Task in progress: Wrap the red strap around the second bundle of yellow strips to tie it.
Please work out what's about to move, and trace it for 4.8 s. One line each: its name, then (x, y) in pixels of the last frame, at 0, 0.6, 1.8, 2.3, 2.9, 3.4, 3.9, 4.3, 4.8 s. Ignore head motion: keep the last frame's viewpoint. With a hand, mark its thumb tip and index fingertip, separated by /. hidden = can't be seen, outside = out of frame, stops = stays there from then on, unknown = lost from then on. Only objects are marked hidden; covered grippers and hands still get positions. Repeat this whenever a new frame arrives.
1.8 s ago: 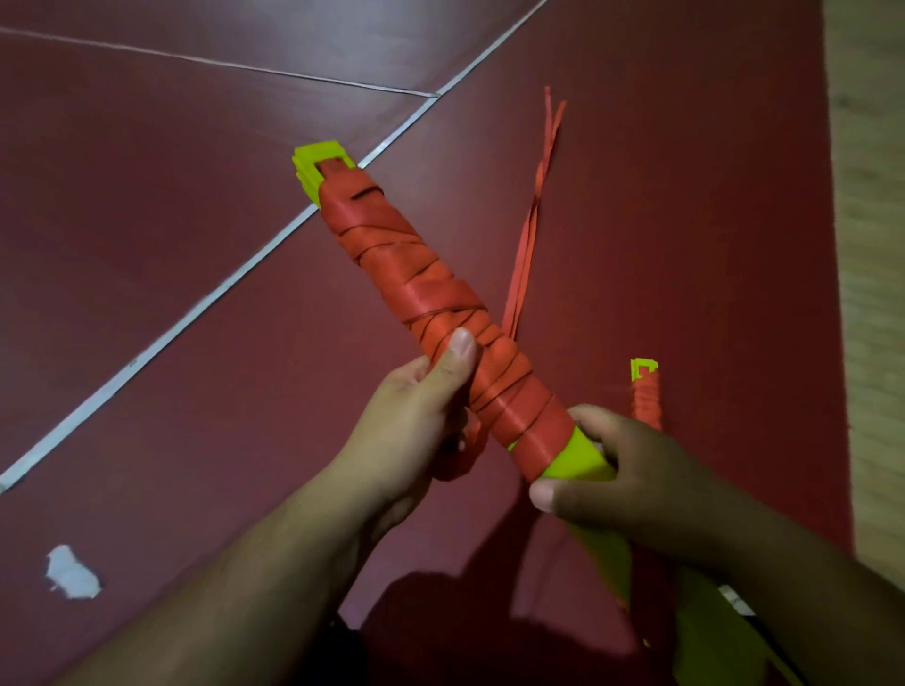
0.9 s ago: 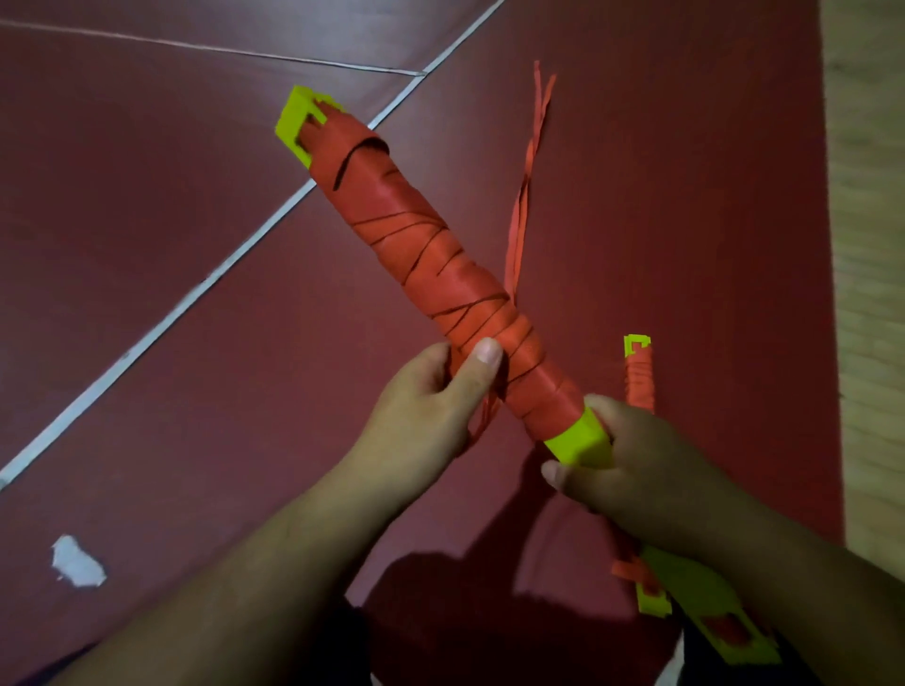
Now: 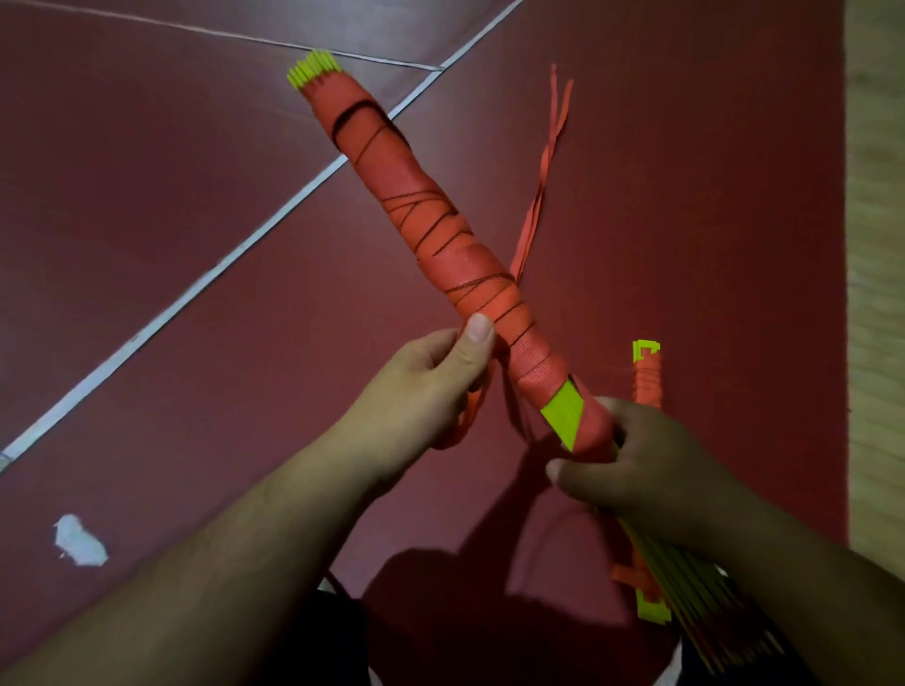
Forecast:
bundle of yellow strips wrapped in red: (523, 354) (520, 350) (509, 319) (477, 310) (484, 301) (482, 298) (458, 290) (462, 278) (448, 282)
long red strap: (470, 407) (475, 425) (492, 397) (469, 422) (485, 429) (500, 374) (488, 429) (476, 367) (489, 423)
left hand: (489, 310)/(483, 380) (486, 313)/(477, 389) (512, 319)/(511, 382) (484, 299)/(473, 381) (484, 324)/(483, 374) (498, 328)/(482, 386) (504, 337)/(499, 375) (527, 347)/(501, 393) (507, 341)/(481, 394)
right hand: (544, 467)/(576, 453) (548, 517)/(562, 502) (533, 450)/(571, 440) (533, 501)/(552, 487) (542, 494)/(532, 451) (542, 466)/(581, 456) (547, 525)/(523, 461) (549, 463)/(574, 435) (546, 495)/(545, 438)

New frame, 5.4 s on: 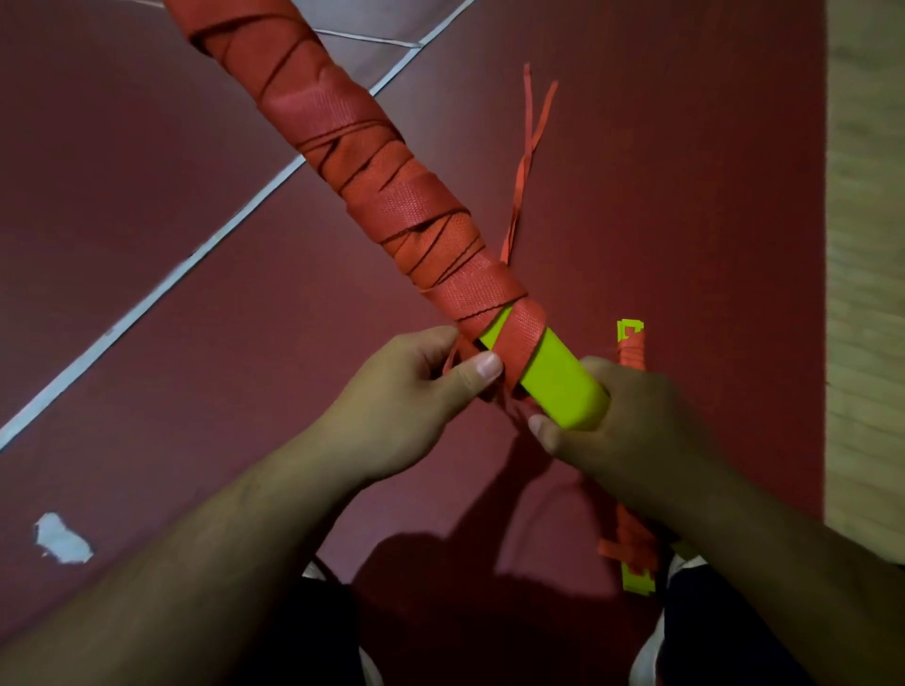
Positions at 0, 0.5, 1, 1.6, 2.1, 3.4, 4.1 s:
bundle of yellow strips wrapped in red: (438, 248) (443, 244) (423, 244) (436, 238) (387, 247) (412, 242) (400, 246)
long red strap: (464, 354) (465, 357) (461, 405) (461, 383) (459, 403) (462, 384) (451, 373)
left hand: (498, 355)/(488, 385) (450, 408)/(485, 399) (484, 303)/(462, 366) (477, 286)/(451, 359) (486, 304)/(460, 352) (465, 296)/(482, 361) (407, 391)/(448, 388)
right hand: (530, 421)/(568, 410) (526, 413)/(562, 402) (519, 449)/(526, 414) (516, 419)/(556, 423) (507, 443)/(526, 405) (529, 432)/(577, 423) (536, 416)/(577, 406)

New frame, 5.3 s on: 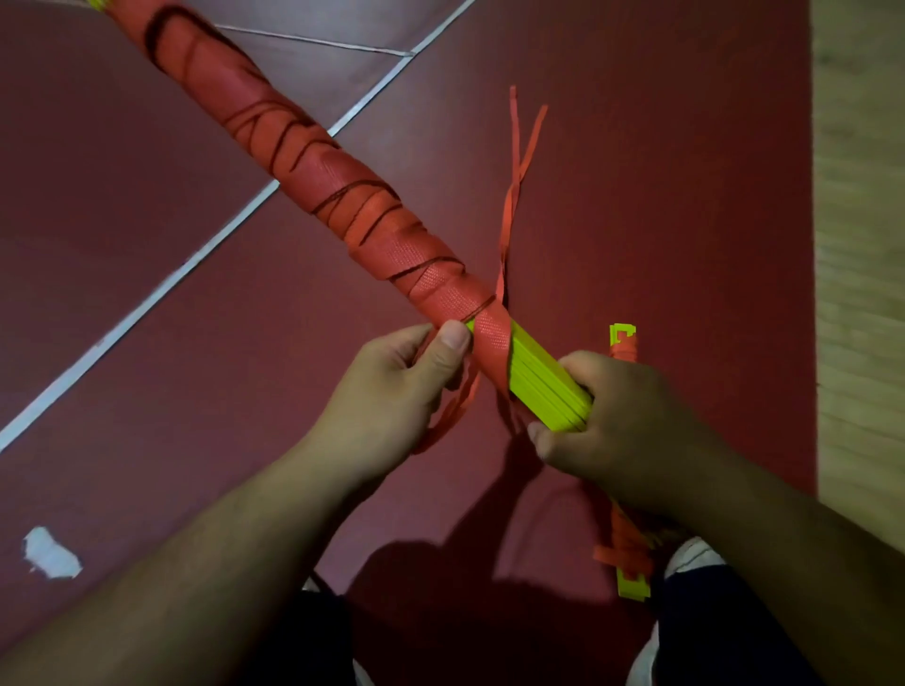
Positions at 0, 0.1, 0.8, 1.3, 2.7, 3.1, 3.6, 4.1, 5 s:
bundle of yellow strips wrapped in red: (410, 262) (407, 256) (419, 258) (401, 246) (402, 240) (374, 250) (406, 244) (386, 250) (409, 263)
long red strap: (460, 396) (464, 391) (446, 388) (448, 405) (438, 344) (427, 394) (431, 394) (425, 397) (433, 354)
left hand: (470, 307)/(454, 377) (479, 309)/(460, 376) (451, 310)/(439, 376) (470, 317)/(485, 364) (462, 360)/(457, 372) (454, 295)/(439, 372) (462, 284)/(453, 368) (448, 313)/(440, 382) (488, 317)/(469, 380)
right hand: (527, 427)/(555, 407) (514, 425)/(549, 393) (502, 433)/(533, 412) (506, 466)/(496, 424) (511, 422)/(534, 399) (497, 444)/(508, 387) (487, 423)/(523, 387) (488, 459)/(509, 434) (489, 414)/(525, 388)

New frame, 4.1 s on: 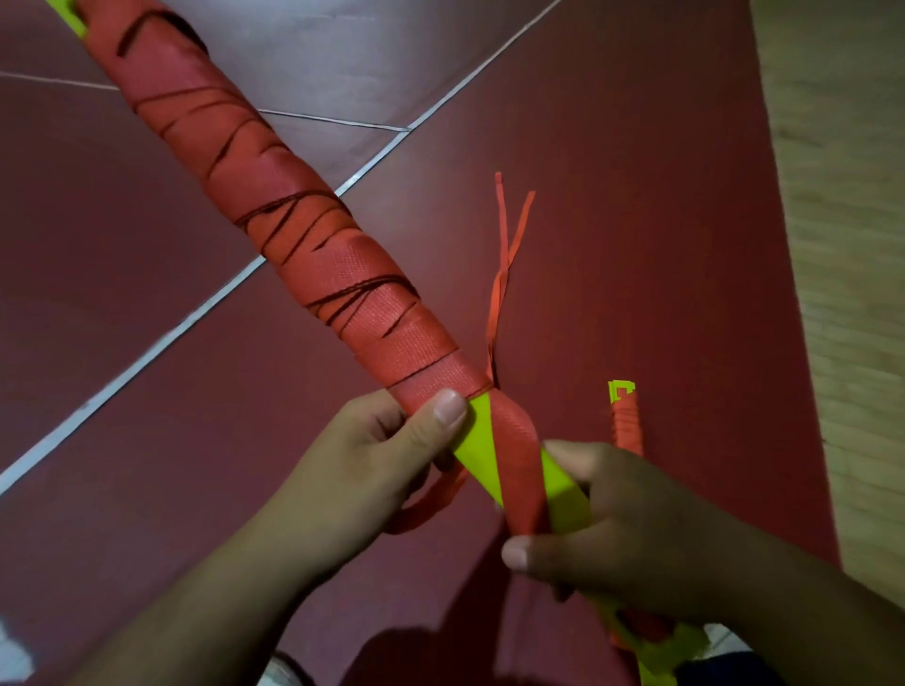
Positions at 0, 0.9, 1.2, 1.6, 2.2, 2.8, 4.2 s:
bundle of yellow strips wrapped in red: (396, 332) (417, 342) (378, 347) (375, 342) (386, 346) (415, 340) (394, 339)
long red strap: (438, 492) (445, 440) (428, 501) (439, 497) (438, 509) (456, 471) (453, 511)
left hand: (463, 403)/(453, 472) (502, 403)/(483, 467) (472, 416)/(456, 454) (480, 439)/(451, 480) (472, 441)/(473, 473) (439, 491)/(459, 500) (486, 422)/(466, 476)
right hand: (504, 554)/(526, 525) (501, 498)/(537, 467) (497, 535)/(500, 455) (504, 544)/(522, 484) (517, 561)/(519, 493) (531, 514)/(561, 496) (492, 567)/(511, 530)

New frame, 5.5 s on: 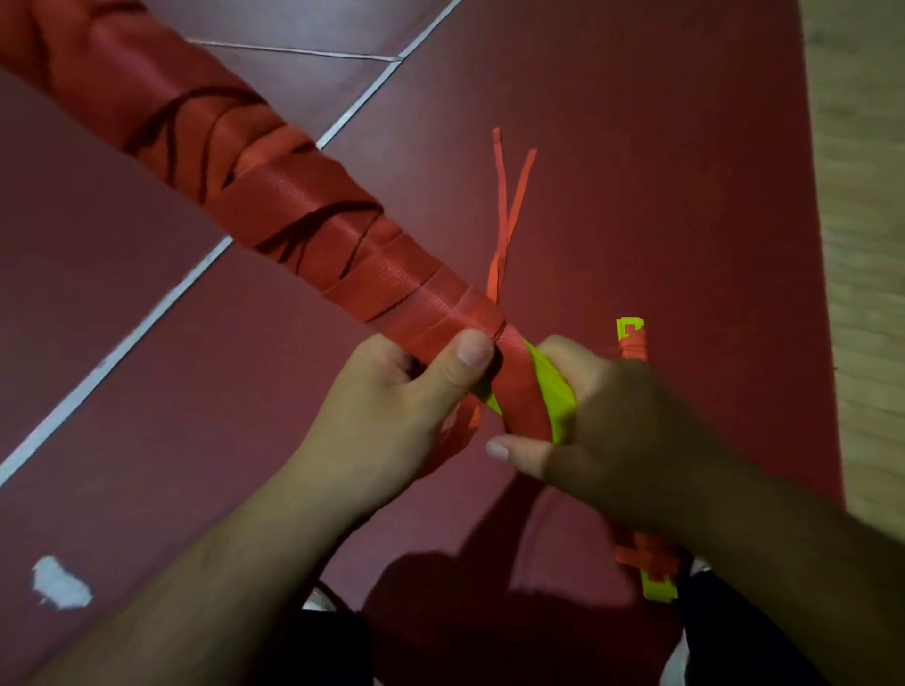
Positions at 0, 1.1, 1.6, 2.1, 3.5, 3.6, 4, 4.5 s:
bundle of yellow strips wrapped in red: (368, 269) (419, 217) (384, 242) (383, 238) (345, 262) (333, 262) (342, 244) (338, 271)
long red strap: (460, 424) (462, 364) (443, 421) (434, 372) (427, 446) (429, 449) (435, 422) (446, 416)
left hand: (480, 336)/(458, 405) (533, 339)/(484, 379) (476, 335)/(470, 354) (390, 391)/(479, 356) (461, 304)/(424, 383) (459, 316)/(418, 393) (454, 334)/(457, 368) (447, 311)/(482, 371)
right hand: (486, 453)/(534, 390) (491, 434)/(517, 396) (489, 440)/(512, 417) (495, 434)/(542, 417) (486, 461)/(502, 399) (488, 470)/(490, 396) (507, 456)/(530, 429) (491, 440)/(537, 388)

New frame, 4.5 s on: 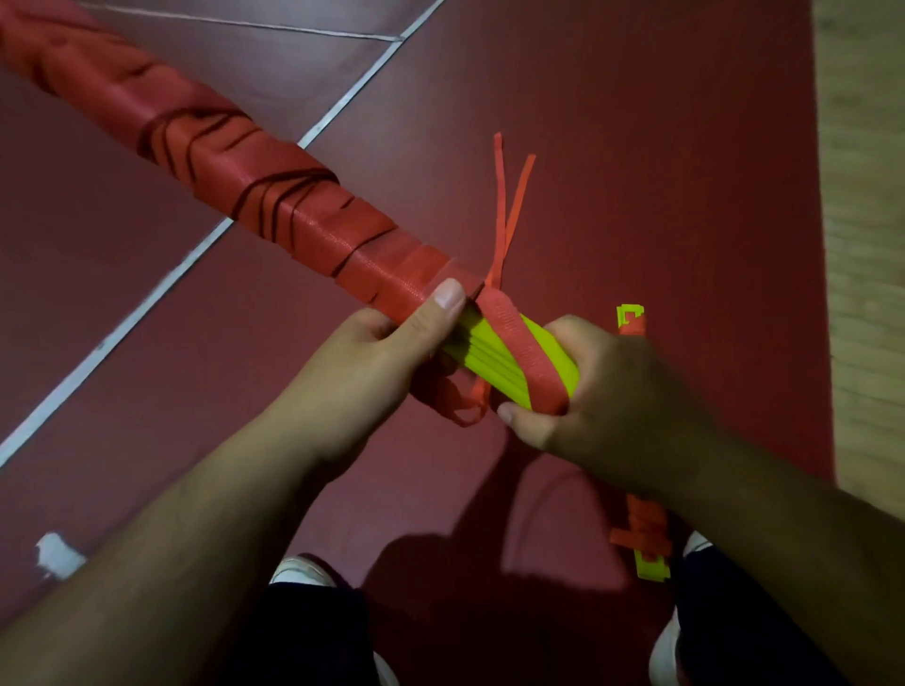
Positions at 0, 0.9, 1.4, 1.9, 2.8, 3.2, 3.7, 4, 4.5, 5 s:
bundle of yellow strips wrapped in red: (346, 243) (372, 229) (609, 304) (631, 280) (634, 310) (636, 295) (643, 306) (644, 307) (635, 301) (626, 294)
long red strap: (452, 389) (406, 421) (530, 456) (533, 450) (540, 467) (550, 457) (549, 470) (545, 482) (545, 459) (541, 467)
left hand: (456, 283)/(488, 346) (463, 344)/(438, 378) (615, 538)/(562, 500) (539, 466)/(522, 495) (616, 494)/(562, 501) (628, 482)/(544, 486) (642, 506)/(570, 507) (627, 528)/(585, 507) (540, 449)/(516, 479) (611, 494)/(551, 478)
right hand: (496, 414)/(542, 365) (568, 283)/(546, 328) (561, 301)/(566, 295) (573, 265)/(608, 253) (613, 269)/(577, 263) (582, 254)/(586, 269) (598, 259)/(594, 261) (597, 256)/(595, 263) (582, 266)/(589, 260) (578, 250)/(601, 244)

